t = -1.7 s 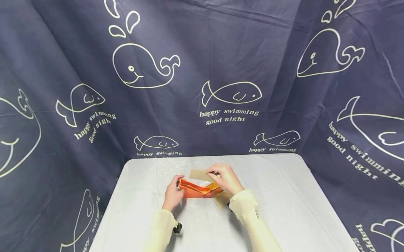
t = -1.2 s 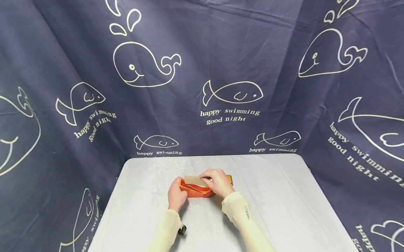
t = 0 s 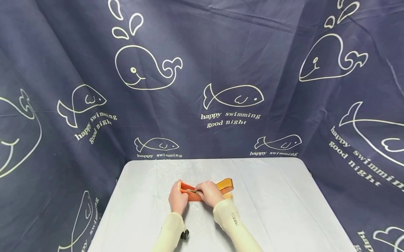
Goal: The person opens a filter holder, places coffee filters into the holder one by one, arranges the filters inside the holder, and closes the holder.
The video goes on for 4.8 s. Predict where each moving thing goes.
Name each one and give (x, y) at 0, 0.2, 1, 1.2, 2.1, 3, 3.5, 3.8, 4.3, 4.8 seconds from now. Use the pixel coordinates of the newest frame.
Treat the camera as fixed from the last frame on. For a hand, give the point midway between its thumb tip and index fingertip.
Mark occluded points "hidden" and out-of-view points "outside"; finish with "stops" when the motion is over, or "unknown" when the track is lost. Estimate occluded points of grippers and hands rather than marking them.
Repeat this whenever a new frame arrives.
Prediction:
orange translucent filter holder with hinged lid: (198, 197) (198, 197) (199, 197) (200, 197) (210, 196) stops
brown paper coffee filter: (222, 204) (222, 204) (222, 204) (222, 204) (222, 204) (224, 203) (240, 179) (245, 170) (232, 172) (219, 179)
left hand: (187, 191) (187, 190) (187, 192) (187, 192) (228, 209) (225, 217) (227, 206) (222, 193) (218, 177) (219, 179)
right hand: (199, 193) (199, 194) (201, 193) (204, 188) (244, 183) (235, 195) (248, 179) (256, 171) (242, 172) (229, 176)

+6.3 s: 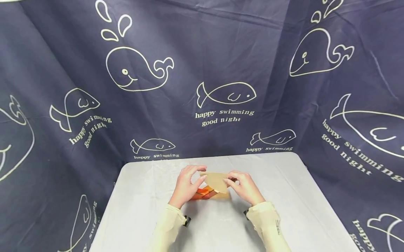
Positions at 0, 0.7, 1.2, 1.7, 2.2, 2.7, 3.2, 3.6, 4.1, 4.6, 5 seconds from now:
orange translucent filter holder with hinged lid: (205, 195) (205, 195) (205, 195) (205, 195) (205, 195) (205, 195) (205, 195) (205, 195) (205, 195) (197, 193) (196, 193)
brown paper coffee filter: (216, 181) (214, 175) (212, 181) (213, 179) (214, 178) (213, 183) (212, 181) (211, 179) (209, 172) (195, 177) (191, 182)
left hand: (210, 173) (208, 172) (211, 173) (209, 174) (208, 173) (211, 175) (209, 176) (205, 176) (184, 176) (185, 185) (185, 188)
right hand: (229, 182) (226, 180) (224, 183) (223, 180) (224, 182) (223, 184) (220, 183) (220, 180) (219, 174) (203, 177) (197, 182)

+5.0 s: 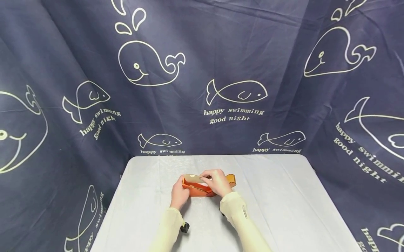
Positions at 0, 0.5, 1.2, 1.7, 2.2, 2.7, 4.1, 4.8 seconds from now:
orange translucent filter holder with hinged lid: (204, 192) (201, 192) (200, 193) (201, 192) (208, 190) (208, 190) (198, 189) (192, 184)
brown paper coffee filter: (197, 179) (195, 184) (194, 187) (195, 187) (196, 187) (196, 187) (196, 187) hidden
right hand: (203, 180) (202, 185) (202, 189) (204, 185) (242, 166) (238, 176) (203, 176) (192, 180)

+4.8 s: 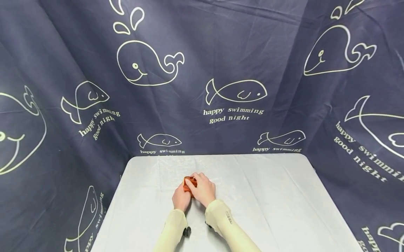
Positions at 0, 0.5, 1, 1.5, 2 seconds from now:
orange translucent filter holder with hinged lid: (191, 184) (191, 184) (199, 188) stops
right hand: (192, 180) (191, 181) (207, 190) (210, 193) (211, 192)

